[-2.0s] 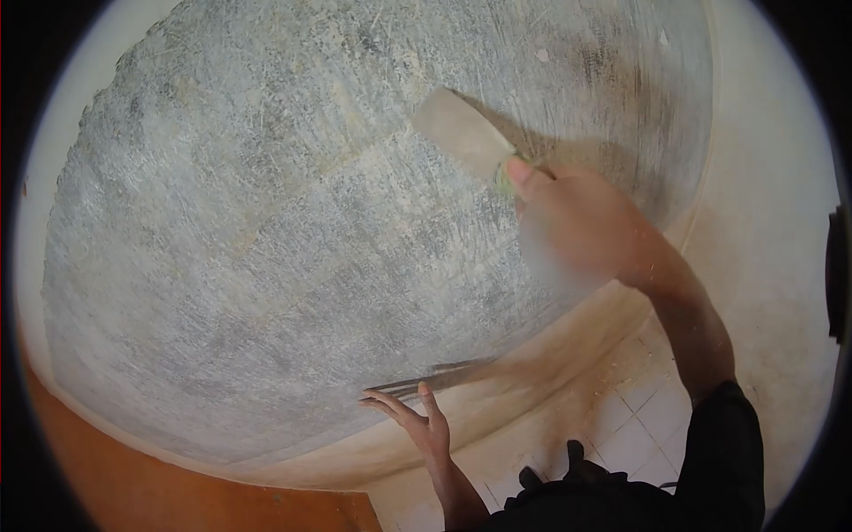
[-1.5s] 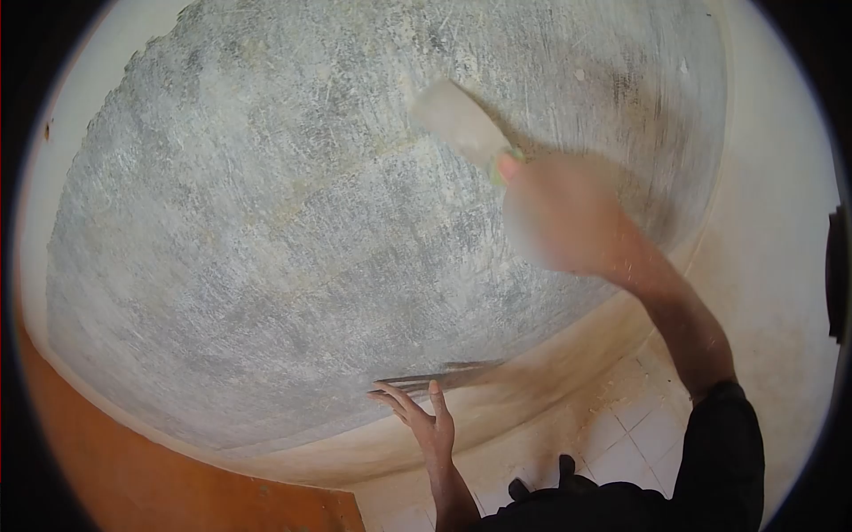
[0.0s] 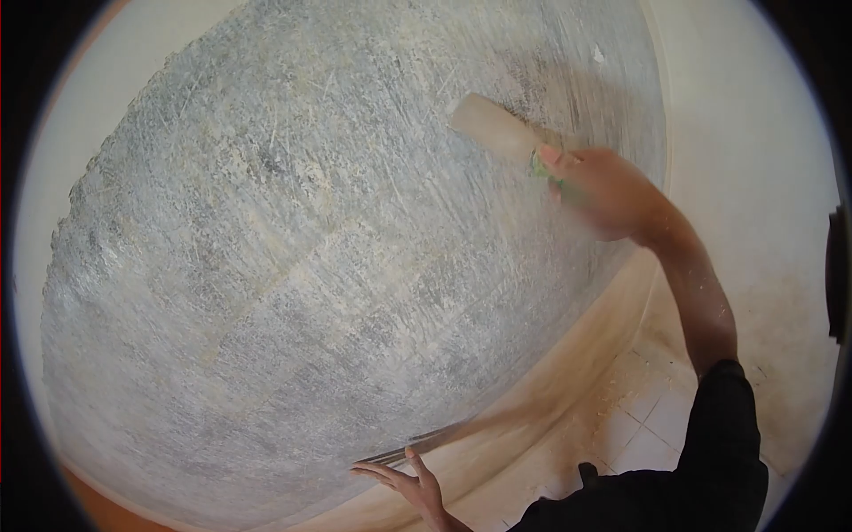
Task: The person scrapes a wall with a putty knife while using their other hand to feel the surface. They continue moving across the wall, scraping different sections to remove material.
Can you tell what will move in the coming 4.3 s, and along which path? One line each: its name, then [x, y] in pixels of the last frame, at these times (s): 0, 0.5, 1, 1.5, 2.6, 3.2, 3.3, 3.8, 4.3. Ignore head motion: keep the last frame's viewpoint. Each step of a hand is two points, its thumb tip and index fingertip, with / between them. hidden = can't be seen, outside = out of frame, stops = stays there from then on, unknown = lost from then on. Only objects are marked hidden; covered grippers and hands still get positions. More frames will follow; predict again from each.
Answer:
putty knife with green handle: [515, 144] [523, 97] [521, 89] [518, 89] [503, 94] [509, 79] [479, 104] [507, 116] [540, 142]
right hand: [545, 150]/[562, 202] [548, 116]/[588, 140] [549, 109]/[585, 122] [548, 108]/[577, 115] [528, 113]/[574, 123] [527, 97]/[563, 104] [513, 122]/[554, 131] [542, 129]/[586, 145] [563, 162]/[590, 182]

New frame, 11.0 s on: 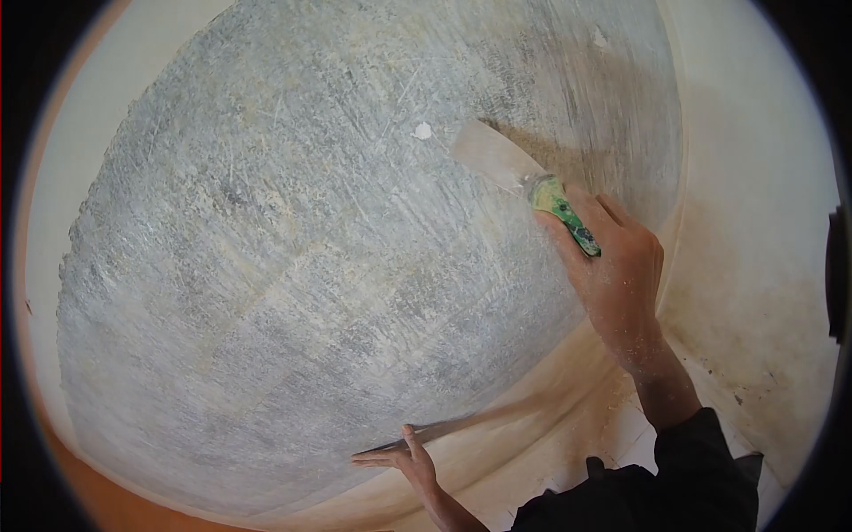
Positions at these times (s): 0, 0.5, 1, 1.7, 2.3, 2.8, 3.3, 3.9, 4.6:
putty knife with green handle: [523, 178] [514, 177] [497, 207] [478, 222] [457, 227] [456, 238] [447, 231] [443, 267] [416, 293]
right hand: [543, 216]/[561, 187] [538, 215]/[557, 185] [525, 255]/[547, 225] [501, 267]/[525, 240] [486, 279]/[510, 249] [481, 283]/[506, 258] [473, 284]/[500, 256] [464, 308]/[493, 284] [431, 331]/[464, 318]

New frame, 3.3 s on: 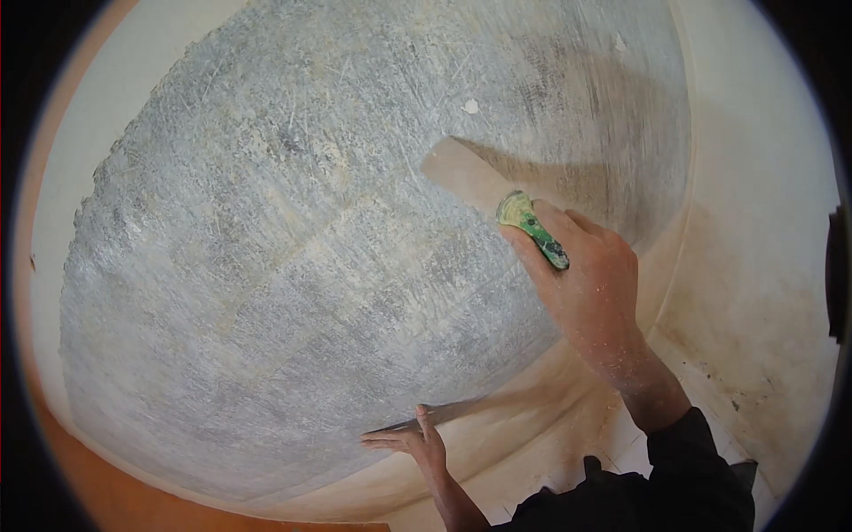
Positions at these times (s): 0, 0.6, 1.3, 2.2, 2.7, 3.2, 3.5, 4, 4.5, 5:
putty knife with green handle: [493, 194] [487, 227] [463, 247] [420, 153] [479, 224] [477, 288] [482, 291] [484, 382] [490, 402] [478, 411]
right hand: [515, 242]/[538, 220] [505, 264]/[530, 245] [478, 281]/[505, 274] [445, 214]/[484, 226] [484, 247]/[512, 239] [482, 307]/[505, 306] [489, 320]/[508, 310] [489, 392]/[496, 390] [490, 414]/[494, 426] [482, 428]/[491, 439]

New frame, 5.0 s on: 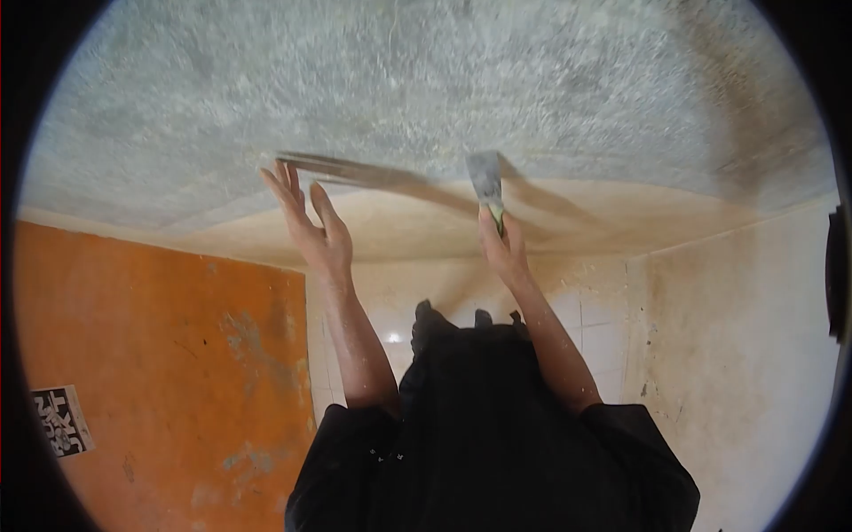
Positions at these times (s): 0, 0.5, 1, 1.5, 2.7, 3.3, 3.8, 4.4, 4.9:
putty knife with green handle: [490, 192] [459, 209] [436, 192] [402, 206] [344, 218] [322, 217] [308, 217] [299, 225] [294, 220]
left hand: [312, 185]/[261, 167] [273, 206]/[232, 190] [272, 223]/[238, 206] [251, 223]/[222, 206] [221, 227]/[196, 215] [228, 221]/[198, 212] [193, 231]/[170, 224] stops
right hand: [483, 216]/[484, 237] [449, 223]/[451, 242] [426, 220]/[429, 238] [394, 222]/[398, 239] [338, 233]/[343, 246] [315, 235]/[321, 249] [299, 237]/[300, 253] [291, 238]/[287, 254] [289, 226]/[283, 243]

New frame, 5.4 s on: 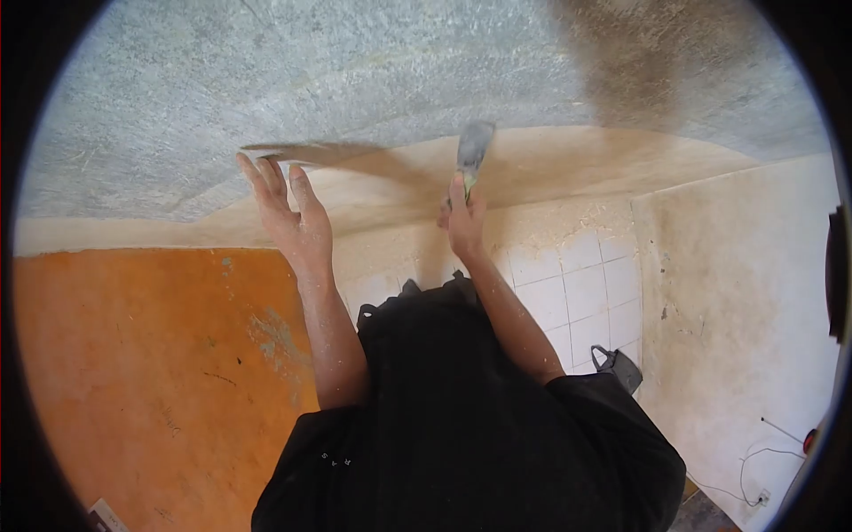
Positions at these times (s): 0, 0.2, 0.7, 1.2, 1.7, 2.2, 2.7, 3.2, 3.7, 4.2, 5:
putty knife with green handle: [470, 160] [473, 159] [472, 163] [453, 160] [437, 159] [437, 131] [400, 173] [377, 178] [332, 173] [309, 196] [287, 202]
right hand: [459, 172]/[454, 193] [457, 175]/[453, 196] [458, 175]/[453, 198] [445, 178]/[445, 198] [431, 182]/[436, 206] [422, 173]/[430, 197] [391, 191]/[398, 210] [372, 195]/[383, 216] [336, 205]/[348, 222] [302, 218]/[312, 233] [283, 221]/[290, 239]

